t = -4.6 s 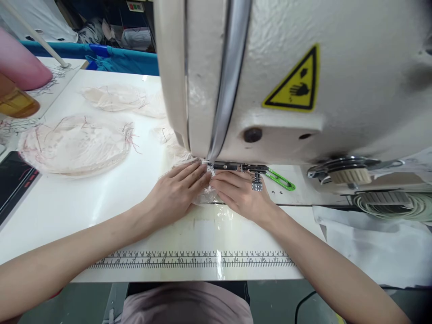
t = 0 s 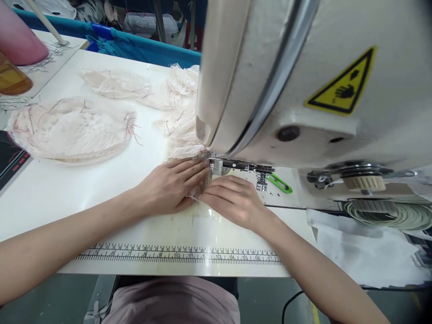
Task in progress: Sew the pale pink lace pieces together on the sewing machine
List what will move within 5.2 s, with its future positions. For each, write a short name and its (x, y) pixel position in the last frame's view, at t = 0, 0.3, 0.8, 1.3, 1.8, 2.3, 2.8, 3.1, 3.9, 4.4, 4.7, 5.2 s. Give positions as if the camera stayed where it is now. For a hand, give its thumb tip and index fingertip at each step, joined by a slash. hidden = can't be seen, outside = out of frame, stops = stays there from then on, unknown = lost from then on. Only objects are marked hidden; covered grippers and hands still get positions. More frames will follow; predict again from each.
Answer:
pale pink lace piece: (191, 162) (192, 161) (194, 161) (194, 162) (195, 162) (190, 159) (188, 156) (188, 154) (186, 150) stops
left hand: (200, 192)/(210, 170) (196, 189)/(207, 172) (197, 187)/(207, 169) (203, 188)/(210, 169) (203, 187)/(210, 167) (203, 185)/(206, 178) (201, 178)/(203, 174) (200, 176)/(204, 171) (201, 179)/(209, 169) (200, 178)/(209, 167) (199, 178)/(209, 172) (201, 177)/(209, 166)
right hand: (209, 196)/(202, 198) (206, 195)/(201, 199) (210, 193)/(203, 196) (218, 187)/(212, 193) (224, 179)/(221, 184) (215, 184)/(208, 187) (216, 180)/(208, 184) (218, 179)/(206, 181) (217, 174)/(209, 170) (219, 172)/(213, 166) (218, 178)/(214, 169) (215, 180)/(210, 170)

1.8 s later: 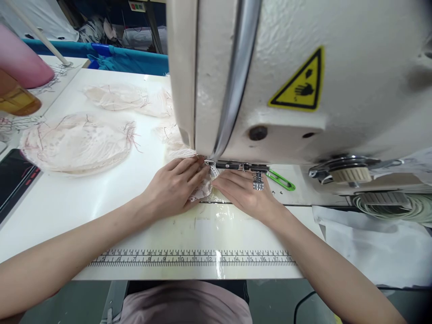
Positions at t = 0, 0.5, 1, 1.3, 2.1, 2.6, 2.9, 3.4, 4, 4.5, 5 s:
pale pink lace piece: (192, 166) (186, 163) (185, 160) (184, 158) (182, 154) (182, 155) (183, 155) (183, 154) (183, 152) (181, 151) (187, 146)
left hand: (203, 190)/(208, 170) (202, 187)/(205, 181) (200, 181)/(202, 177) (198, 179)/(202, 174) (200, 182)/(207, 171) (199, 181)/(208, 169) (198, 181)/(207, 174) (200, 180)/(207, 168) (200, 178)/(205, 167) (201, 177)/(204, 164) (194, 132)/(192, 128)
right hand: (222, 181)/(220, 185) (214, 186)/(208, 190) (215, 182)/(207, 187) (217, 181)/(206, 183) (216, 176)/(208, 173) (218, 173)/(212, 168) (217, 180)/(213, 171) (214, 182)/(208, 173) (213, 182)/(209, 171) (216, 180)/(213, 168) (227, 178)/(216, 165)

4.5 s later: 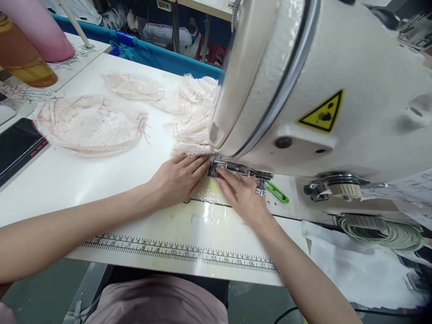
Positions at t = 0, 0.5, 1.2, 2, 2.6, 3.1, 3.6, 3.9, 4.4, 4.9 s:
pale pink lace piece: (90, 125) (90, 125) (90, 125) (90, 125) (90, 125) (110, 133) hidden (150, 250) (202, 210) (202, 200)
left hand: (205, 176)/(209, 164) (204, 133)/(202, 129) (114, 133)/(122, 140) (93, 124)/(95, 122) (145, 144)/(139, 135) (127, 134)/(130, 138) unknown
right hand: (218, 181)/(217, 170) (228, 181)/(220, 167) (225, 183)/(217, 173) (224, 182)/(220, 176) (224, 180)/(221, 177) (226, 179)/(221, 177) (228, 181)/(220, 179) unknown

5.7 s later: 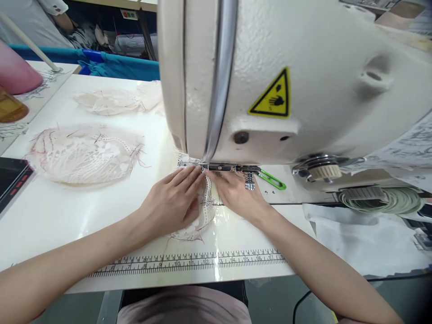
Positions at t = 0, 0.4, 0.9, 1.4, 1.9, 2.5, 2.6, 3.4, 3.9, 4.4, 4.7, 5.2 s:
pale pink lace piece: (193, 202) (191, 196) (190, 192) (190, 182) (190, 181) (190, 178) (190, 178) (184, 171) (185, 169) (184, 168) (184, 165) (183, 165)
left hand: (199, 198)/(207, 175) (200, 216)/(207, 208) (174, 207)/(181, 200) (194, 198)/(195, 205) (194, 202)/(203, 198) (198, 199)/(206, 192) (196, 199)/(205, 192) (187, 189)/(193, 186) (191, 192)/(201, 177) (195, 191)/(204, 178) (196, 190)/(205, 176) (193, 188)/(199, 185)
right hand: (224, 179)/(210, 170) (227, 185)/(212, 189) (212, 208)/(211, 201) (213, 199)/(207, 195) (212, 196)/(204, 197) (219, 188)/(209, 188) (216, 190)/(208, 192) (207, 191)/(199, 191) (214, 187)/(202, 185) (215, 182)/(207, 182) (213, 178)/(208, 178) (215, 183)/(201, 181)

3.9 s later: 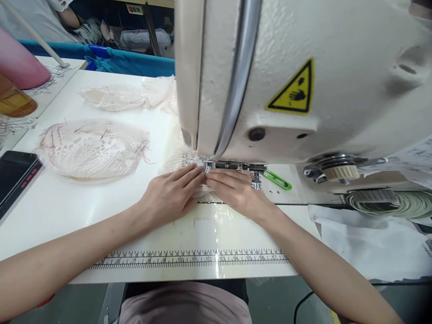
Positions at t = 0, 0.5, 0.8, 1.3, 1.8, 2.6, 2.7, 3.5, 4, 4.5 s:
pale pink lace piece: (190, 167) (190, 165) (190, 162) (189, 162) (187, 158) (189, 159) (189, 158) (187, 158) (186, 156) (185, 155)
right hand: (218, 185)/(206, 183) (220, 181)/(211, 180) (218, 176)/(212, 176) (219, 181)/(206, 179) (215, 184)/(206, 185) (218, 182)/(208, 182) (220, 181)/(210, 180) (221, 179)/(207, 179) (216, 181)/(206, 182) (212, 189)/(206, 182)

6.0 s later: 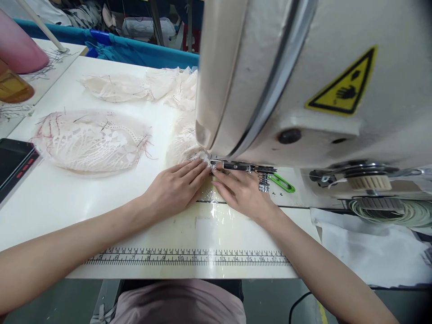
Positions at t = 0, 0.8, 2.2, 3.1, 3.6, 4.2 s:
pale pink lace piece: (190, 154) (186, 146) (183, 139) stops
pale pink lace piece: (92, 141) (92, 141) (194, 214) (193, 193) (192, 189) (199, 176)
left hand: (204, 185)/(211, 170) (204, 182)/(210, 165) (208, 206)/(213, 192) (207, 184)/(215, 171) (207, 194)/(210, 178) (194, 186)/(198, 187)
right hand: (216, 182)/(214, 173) (220, 179)/(219, 172) (234, 186)/(214, 190) (227, 183)/(212, 181) (227, 183)/(213, 180) (222, 187)/(213, 188)

